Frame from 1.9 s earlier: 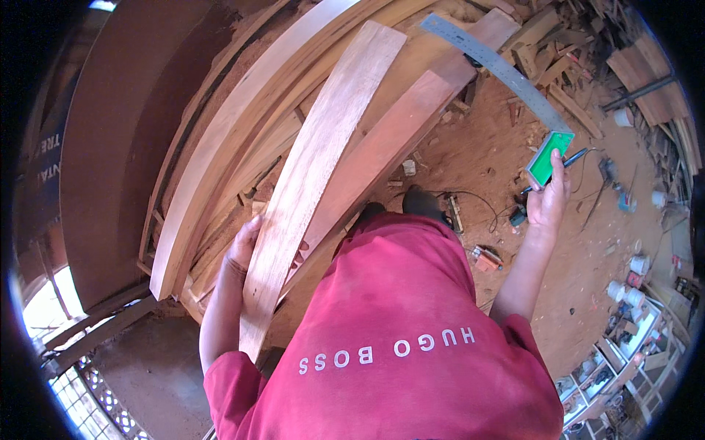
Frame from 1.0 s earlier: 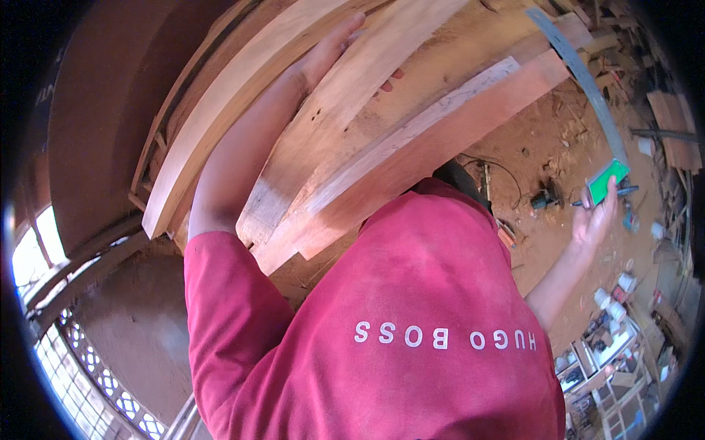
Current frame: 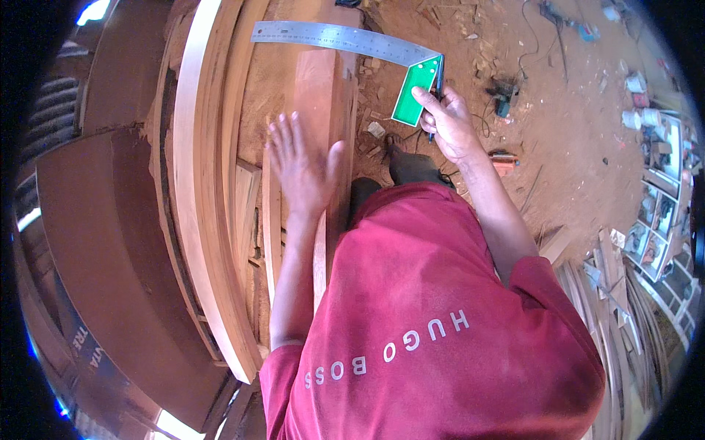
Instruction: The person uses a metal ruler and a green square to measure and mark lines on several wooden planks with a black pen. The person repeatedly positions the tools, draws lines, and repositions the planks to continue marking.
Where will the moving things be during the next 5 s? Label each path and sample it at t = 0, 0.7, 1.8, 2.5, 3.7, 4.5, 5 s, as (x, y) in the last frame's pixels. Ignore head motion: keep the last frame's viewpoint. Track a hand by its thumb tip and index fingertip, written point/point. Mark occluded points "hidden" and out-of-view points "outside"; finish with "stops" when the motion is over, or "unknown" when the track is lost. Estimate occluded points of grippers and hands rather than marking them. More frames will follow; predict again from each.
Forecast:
metal try square with green handle: (380, 46) (314, 108) (312, 112) (313, 110) (311, 115) (308, 111) (295, 111)
black pen: (437, 95) (362, 121) (362, 115) (361, 116) (358, 121) (349, 53) (294, 75)
left hand: (337, 150)/(310, 122) (367, 166)/(330, 119) (353, 158)/(327, 117) (354, 157)/(328, 117) (355, 160)/(325, 120) (354, 158)/(328, 116) (355, 158)/(329, 115)
right hand: (418, 91)/(420, 93) (343, 147)/(339, 133) (338, 128)/(333, 129) (338, 127)/(337, 135) (335, 132)/(334, 138) (333, 61)/(338, 64) (287, 87)/(297, 80)

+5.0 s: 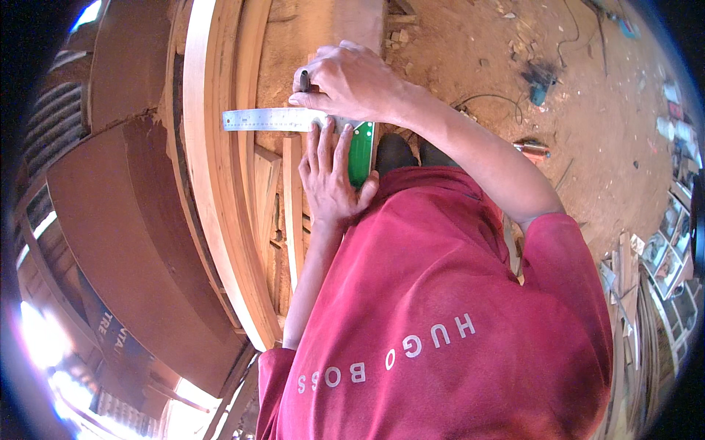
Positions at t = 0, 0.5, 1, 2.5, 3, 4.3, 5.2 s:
metal try square with green handle: (308, 120) (316, 119) (313, 119) (292, 292) (340, 305) (331, 312) (332, 310)
black pen: (304, 84) (354, 79) (335, 87) (318, 198) (317, 266) (285, 331) (297, 338)
left hand: (375, 172)/(346, 126) (377, 172)/(349, 126) (376, 172)/(349, 125) (312, 321)/(315, 310) (364, 313)/(363, 305) (335, 313)/(346, 311) (337, 309)/(347, 311)
right hand: (296, 101)/(308, 88) (340, 97)/(352, 85) (324, 106)/(335, 93) (305, 214)/(322, 197) (317, 267)/(311, 264) (296, 330)/(296, 324) (301, 341)/(304, 334)

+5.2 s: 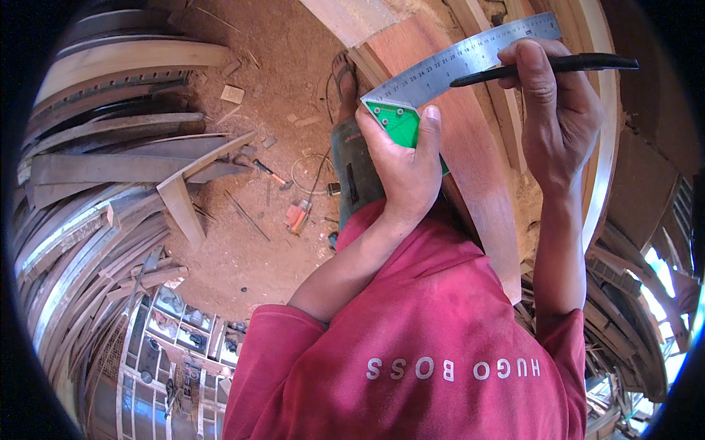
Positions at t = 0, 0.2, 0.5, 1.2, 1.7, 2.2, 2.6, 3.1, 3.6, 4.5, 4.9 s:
metal try square with green handle: (427, 80) (427, 80) (423, 83) (425, 80) (472, 55) outside (284, 3) outside outside (524, 287) (516, 288)
black pen: (545, 66) (538, 58) (503, 38) (508, 12) (371, 56) (566, 288) (496, 305) (512, 319) (523, 291) (507, 339) (511, 321)
reddish wooden plank: (468, 148) (468, 148) (468, 148) (468, 148) (468, 148) (468, 148) (462, 205) (469, 228) (470, 209) (484, 260) (484, 260)
left hand: (429, 109)/(390, 93) (432, 109)/(392, 94) (431, 110)/(391, 94) (432, 110)/(391, 96) (424, 115)/(392, 98) (217, 20)/(225, 26) (336, 4)/(310, 4) outside outside (536, 280)/(542, 263) (516, 281)/(536, 264)
right hand: (533, 61)/(508, 49) (520, 52)/(500, 40) (480, 37)/(466, 25) (466, 1)/(476, 9) (355, 96)/(386, 89) (563, 284)/(561, 280) (496, 301)/(491, 296) (516, 312)/(510, 309) (523, 290)/(510, 294) (516, 325)/(517, 323) (514, 324)/(520, 310)

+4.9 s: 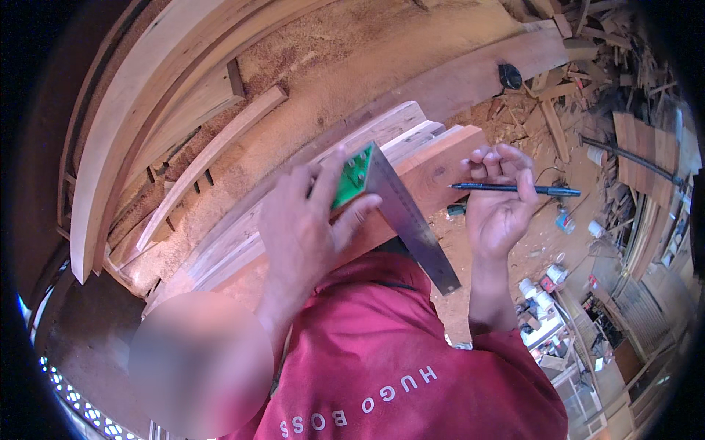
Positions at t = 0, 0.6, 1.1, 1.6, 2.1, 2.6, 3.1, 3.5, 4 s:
metal try square with green handle: (394, 198) (417, 192) (417, 189) (418, 187) (418, 188) (420, 189) (402, 197) (411, 208) (413, 209)
black pen: (515, 188) (496, 188) (481, 216) (479, 214) (477, 213) (479, 209) (480, 219) (542, 245) (398, 289)
left hand: (373, 203)/(343, 148) (399, 192)/(378, 144) (401, 191)/(378, 145) (401, 191)/(379, 146) (399, 192)/(379, 146) (398, 190)/(378, 146) (383, 186)/(359, 147) (390, 185)/(365, 144) (399, 217)/(370, 184)
right hand: (534, 176)/(504, 147) (502, 185)/(487, 172) (448, 203)/(462, 196) unknown

